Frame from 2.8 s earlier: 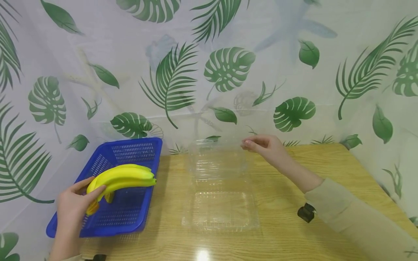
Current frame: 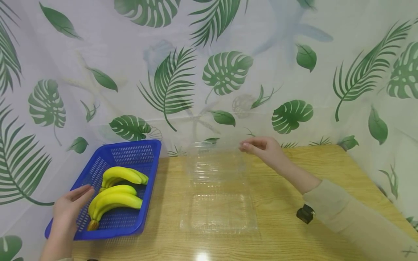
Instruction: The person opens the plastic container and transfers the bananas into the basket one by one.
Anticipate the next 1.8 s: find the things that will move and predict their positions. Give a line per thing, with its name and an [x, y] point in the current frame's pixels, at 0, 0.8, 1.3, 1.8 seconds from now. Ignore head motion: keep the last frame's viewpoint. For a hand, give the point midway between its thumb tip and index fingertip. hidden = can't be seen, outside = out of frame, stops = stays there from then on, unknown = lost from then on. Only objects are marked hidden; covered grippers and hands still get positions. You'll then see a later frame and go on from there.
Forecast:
left hand: [107, 181] [126, 175] [137, 174] [147, 173]
right hand: [246, 144] [247, 149] [248, 159] [250, 178]

